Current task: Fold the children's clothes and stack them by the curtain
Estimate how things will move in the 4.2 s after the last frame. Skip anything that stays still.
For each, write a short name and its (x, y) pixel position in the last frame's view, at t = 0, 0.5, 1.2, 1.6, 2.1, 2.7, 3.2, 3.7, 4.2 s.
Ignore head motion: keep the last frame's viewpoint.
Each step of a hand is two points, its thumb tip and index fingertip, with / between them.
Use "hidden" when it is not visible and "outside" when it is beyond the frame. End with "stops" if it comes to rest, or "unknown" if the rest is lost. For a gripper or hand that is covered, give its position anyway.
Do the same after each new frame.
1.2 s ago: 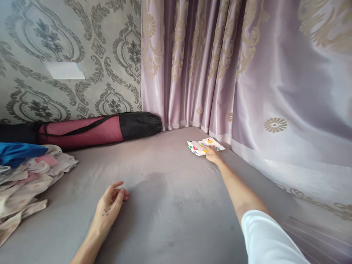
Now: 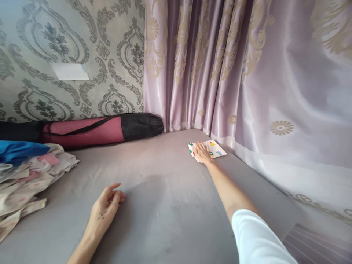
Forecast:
cream dotted child's garment: (20, 199) (20, 199) (20, 199) (20, 199) (20, 199) outside outside (30, 209) (30, 209)
blue garment: (20, 150) (20, 150) (20, 150) (20, 150) (20, 150) (20, 150) (20, 150) outside outside
left hand: (124, 191)/(121, 186) (125, 191)/(121, 186) (123, 187)/(121, 184) (121, 187)/(124, 184) (118, 190)/(125, 184) outside/(0, 221) (66, 214)/(72, 213) (24, 182)/(38, 167) (9, 149)/(6, 152)
right hand: (195, 148)/(196, 144) (202, 146)/(205, 144) (195, 147)/(195, 144) (191, 152)/(190, 147) (156, 176)/(154, 169) (140, 194)/(139, 184) stops

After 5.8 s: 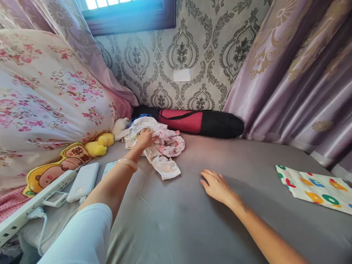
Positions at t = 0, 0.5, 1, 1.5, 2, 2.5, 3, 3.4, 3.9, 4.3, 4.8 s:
pink heart-print child's shirt: (172, 143) (185, 140) (224, 133) (231, 184) (217, 196) stops
cream dotted child's garment: (162, 162) (158, 157) (141, 139) (145, 142) stops
off-white child's garment: (142, 129) (142, 130) (144, 125) (137, 124) stops
left hand: (157, 137)/(155, 135) (175, 175)/(175, 166) (150, 143)/(155, 137) (168, 146)/(166, 144) (200, 176)/(198, 163) (199, 178)/(203, 170) (203, 177)/(202, 173) (203, 169)/(198, 176) (200, 165)/(197, 173) (201, 166)/(198, 172) (195, 174)/(190, 171)

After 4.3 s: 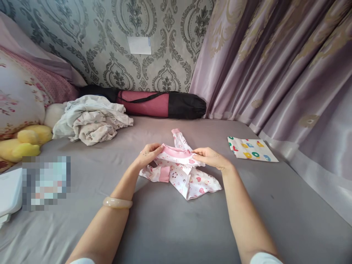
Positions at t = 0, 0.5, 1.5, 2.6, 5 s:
pink heart-print child's shirt: (179, 171) (180, 169) (193, 133) (179, 128) (180, 133)
left hand: (166, 147)/(164, 153) (160, 155)/(155, 154) (144, 80)/(146, 84) (139, 79)/(135, 79) (143, 74)/(141, 77)
right hand: (192, 157)/(189, 156) (197, 146)/(197, 147) (236, 80)/(230, 83) (221, 95)/(218, 99) (230, 93)/(223, 98)

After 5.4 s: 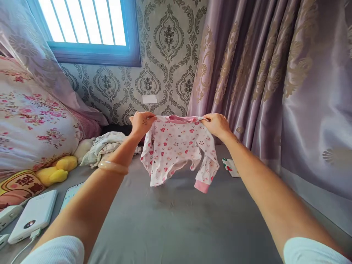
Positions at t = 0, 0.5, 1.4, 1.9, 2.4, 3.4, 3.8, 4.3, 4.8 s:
pink heart-print child's shirt: (176, 145) (176, 148) (175, 146) (180, 169) (179, 113) (178, 136) (182, 150) (182, 175) (181, 152)
left hand: (157, 119)/(156, 120) (158, 118)/(157, 118) (158, 117)/(157, 117) (157, 138)/(155, 139) (155, 109)/(157, 109) (151, 113)/(153, 113) (144, 114)/(150, 110) (145, 122)/(147, 122) (152, 121)/(154, 120)
right hand: (200, 122)/(201, 124) (199, 122)/(200, 123) (202, 122)/(203, 123) (206, 144)/(207, 145) (206, 110)/(203, 109) (213, 117)/(209, 117) (227, 118)/(221, 117) (227, 126)/(223, 125) (213, 125)/(212, 125)

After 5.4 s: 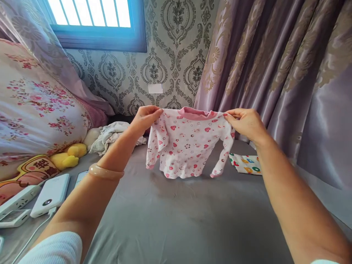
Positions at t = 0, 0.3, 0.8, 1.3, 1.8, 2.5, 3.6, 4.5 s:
pink heart-print child's shirt: (188, 144) (190, 142) (190, 139) (193, 164) (185, 182) (183, 184) stops
left hand: (164, 111)/(164, 115) (165, 109)/(164, 111) (159, 110)/(159, 108) (159, 115)/(158, 113) (164, 145)/(164, 147) (164, 149)/(165, 150) (151, 164)/(147, 167) (142, 157)/(141, 158)
right hand: (220, 117)/(220, 117) (220, 115)/(221, 114) (233, 117)/(233, 114) (232, 120)/(230, 120) (205, 146)/(205, 146) (200, 152)/(200, 152) (215, 174)/(221, 179) (229, 157)/(228, 157)

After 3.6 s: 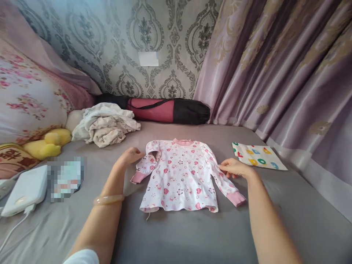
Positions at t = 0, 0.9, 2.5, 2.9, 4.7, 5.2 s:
left hand: (145, 155)/(141, 157) (135, 147)/(134, 147) (161, 215)/(155, 180) unknown
right hand: (217, 166)/(223, 172) (235, 148)/(233, 148) (215, 198)/(212, 191) (223, 202)/(216, 193) (159, 169)/(162, 154) (153, 161)/(158, 151)

